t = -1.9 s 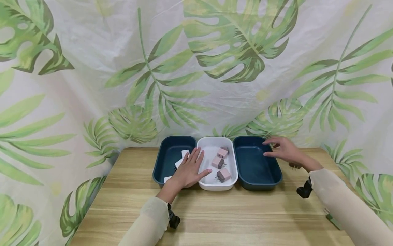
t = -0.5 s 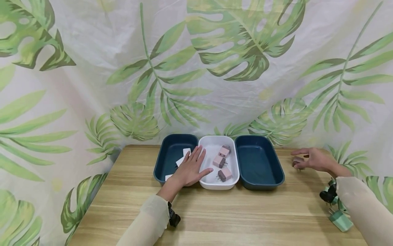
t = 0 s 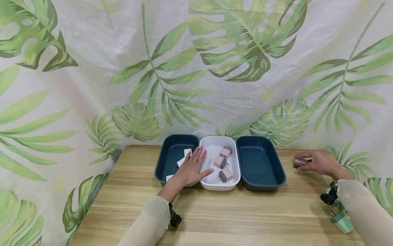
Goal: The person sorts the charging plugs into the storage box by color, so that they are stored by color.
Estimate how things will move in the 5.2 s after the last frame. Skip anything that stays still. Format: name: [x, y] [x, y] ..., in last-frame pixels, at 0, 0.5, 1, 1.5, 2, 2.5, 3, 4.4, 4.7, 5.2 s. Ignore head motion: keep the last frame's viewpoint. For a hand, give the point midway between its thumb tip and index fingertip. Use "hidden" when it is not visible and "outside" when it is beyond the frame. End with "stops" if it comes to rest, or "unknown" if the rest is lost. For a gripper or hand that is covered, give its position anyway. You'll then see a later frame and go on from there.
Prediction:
pink charging plug: [300, 163] [300, 164] [301, 166] [302, 166] [300, 163] [290, 158] [282, 152] [247, 154] [241, 156] [233, 157]
right hand: [286, 163] [287, 164] [288, 165] [288, 165] [286, 161] [277, 157] [269, 151] [235, 154] [228, 156] [221, 158]

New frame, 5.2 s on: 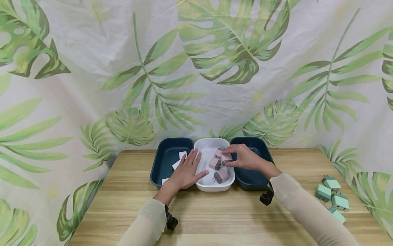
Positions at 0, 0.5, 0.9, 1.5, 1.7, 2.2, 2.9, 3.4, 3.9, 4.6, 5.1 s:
pink charging plug: [227, 157] [220, 159] [216, 161] [209, 165] [205, 172] stops
right hand: [215, 159] [209, 160] [206, 161] [202, 162] [202, 161] [209, 162] [226, 165] [247, 169] [268, 173] [291, 186] [306, 199]

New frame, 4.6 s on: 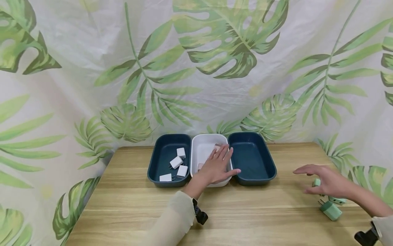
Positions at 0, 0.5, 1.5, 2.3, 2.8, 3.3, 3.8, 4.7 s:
green charging plug: [332, 210] [332, 210] [332, 210] [331, 212] [329, 213] [324, 211] [316, 200] [298, 175]
right hand: [289, 181] [303, 193] [314, 208] [314, 211] [315, 212] [310, 209] [304, 198] [287, 174]

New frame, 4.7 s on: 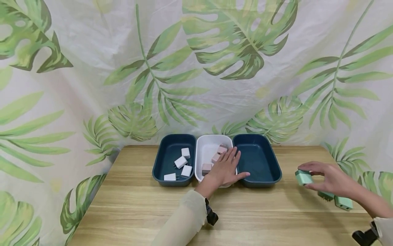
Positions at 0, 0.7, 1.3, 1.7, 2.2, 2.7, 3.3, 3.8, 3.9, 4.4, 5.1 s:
green charging plug: [304, 178] [285, 164] [271, 157] [265, 155] [257, 154] [252, 154] [252, 160] stops
right hand: [292, 177] [274, 164] [261, 156] [253, 155] [247, 153] [242, 154] [244, 153] [248, 154] [249, 154] [259, 156] [279, 163]

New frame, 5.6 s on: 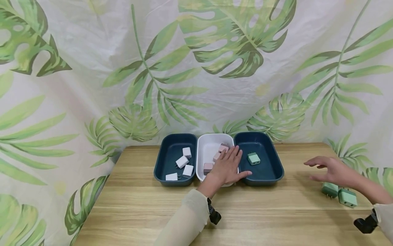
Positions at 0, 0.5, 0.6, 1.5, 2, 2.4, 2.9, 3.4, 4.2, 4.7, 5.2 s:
green charging plug: [330, 189] [330, 189] [330, 189] [329, 188] [329, 190] [329, 191] [323, 185] [314, 174] [297, 162] [287, 157] [276, 153]
right hand: [297, 170] [308, 179] [309, 180] [317, 187] [317, 189] [316, 191] [310, 185] [303, 174] [286, 162] [276, 157] [265, 153]

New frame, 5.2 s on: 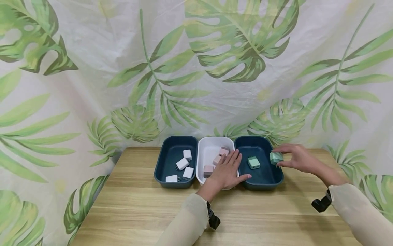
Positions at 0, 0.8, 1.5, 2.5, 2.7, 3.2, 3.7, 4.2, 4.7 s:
green charging plug: [276, 158] [268, 155] [267, 156] [261, 158] stops
right hand: [266, 157] [257, 155] [257, 155] [272, 157] [277, 159] [289, 166] [302, 175] [313, 184] [324, 193]

